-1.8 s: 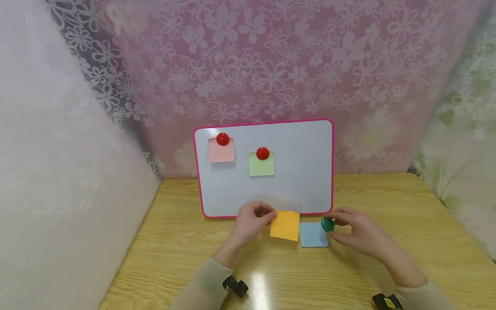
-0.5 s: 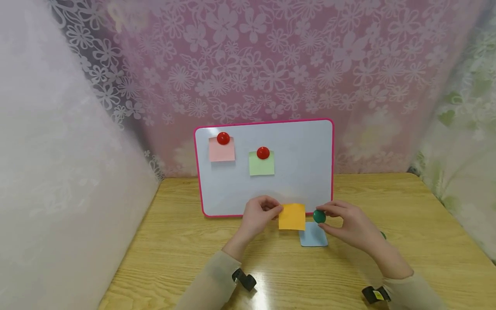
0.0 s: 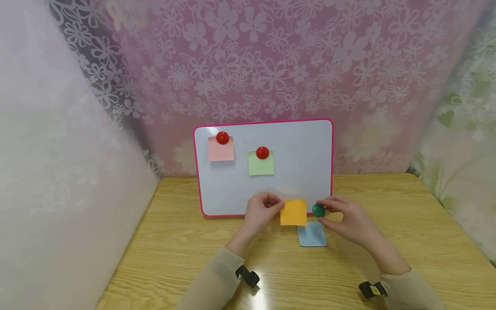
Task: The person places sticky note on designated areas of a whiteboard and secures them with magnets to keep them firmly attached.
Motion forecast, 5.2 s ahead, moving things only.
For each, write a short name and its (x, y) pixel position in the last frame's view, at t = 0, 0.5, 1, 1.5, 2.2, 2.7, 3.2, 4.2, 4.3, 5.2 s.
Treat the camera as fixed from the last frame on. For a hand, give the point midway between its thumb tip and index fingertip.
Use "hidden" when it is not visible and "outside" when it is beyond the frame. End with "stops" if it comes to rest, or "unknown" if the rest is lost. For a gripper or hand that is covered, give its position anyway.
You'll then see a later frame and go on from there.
orange sticky note: (294, 213) (297, 211) (299, 208) (298, 206) (299, 201) stops
round green magnet: (319, 210) (317, 206) (314, 203) (309, 200) (306, 193) (308, 193) (307, 191) (304, 189) stops
left hand: (288, 204) (292, 202) (295, 198) (295, 196) (297, 192) stops
right hand: (323, 213) (322, 209) (318, 206) (314, 203) (310, 196) (312, 195) (311, 193) (308, 191) stops

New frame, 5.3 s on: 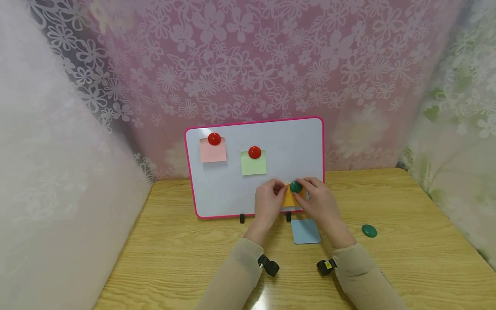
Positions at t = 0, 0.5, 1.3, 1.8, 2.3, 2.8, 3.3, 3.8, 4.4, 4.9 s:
left hand: (291, 187) (291, 187) (290, 187) (288, 187) (288, 191) (291, 199) (299, 210) (310, 223) (315, 227) (318, 228)
right hand: (300, 188) (300, 187) (298, 186) (299, 187) (303, 190) (310, 196) (314, 206) (322, 210) (334, 215) (345, 219)

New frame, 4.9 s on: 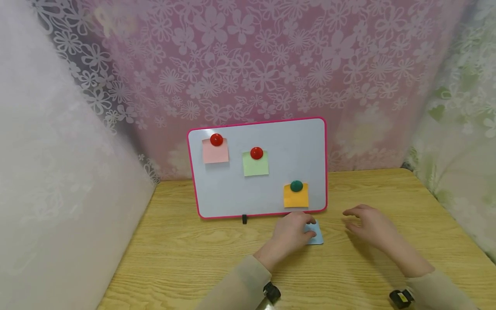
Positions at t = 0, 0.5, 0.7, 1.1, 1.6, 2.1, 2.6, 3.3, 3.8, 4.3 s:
right hand: (348, 220) (360, 222) (364, 223) (371, 227) (373, 230) stops

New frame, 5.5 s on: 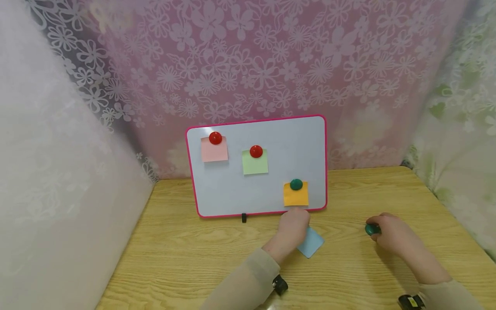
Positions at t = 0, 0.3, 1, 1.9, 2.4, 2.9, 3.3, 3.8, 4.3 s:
blue sticky note: (309, 242) (310, 241) (308, 242) (303, 244) (297, 243) (295, 243) (294, 242) (290, 242) (280, 240)
round green magnet: (372, 229) (372, 229) (372, 229) (373, 230) (374, 232) (369, 231) (363, 228) (353, 226) (338, 225)
left hand: (308, 225) (308, 223) (307, 225) (303, 227) (297, 227) (294, 226) (294, 226) (288, 226) (277, 228)
right hand: (374, 229) (374, 229) (373, 230) (373, 231) (373, 232) (368, 230) (362, 227) (351, 227) (337, 226)

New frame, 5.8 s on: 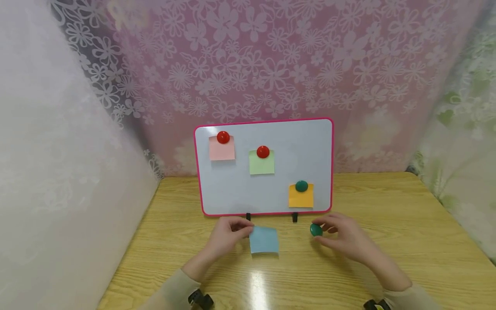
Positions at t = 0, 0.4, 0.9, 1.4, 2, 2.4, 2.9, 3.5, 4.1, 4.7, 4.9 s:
blue sticky note: (263, 240) (259, 235) (251, 229) (241, 227) (240, 218) (240, 214) (240, 210) (238, 204) stops
round green magnet: (316, 230) (310, 230) (301, 230) (293, 227) (276, 223) (266, 220) (255, 212) (246, 201) (244, 194) stops
left hand: (258, 228) (253, 223) (247, 218) (236, 216) (235, 207) (236, 204) (237, 199) (237, 193) stops
right hand: (319, 231) (312, 232) (304, 231) (295, 229) (278, 225) (269, 221) (259, 214) (250, 203) (247, 196) (244, 194) (244, 193)

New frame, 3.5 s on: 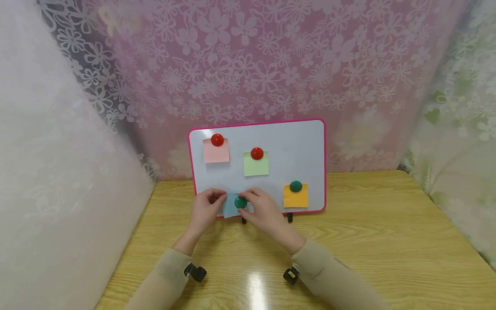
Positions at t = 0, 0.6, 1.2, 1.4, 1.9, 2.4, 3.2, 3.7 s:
round green magnet: (240, 202) (238, 195) (235, 194) stops
right hand: (244, 204) (242, 197) (239, 195) stops

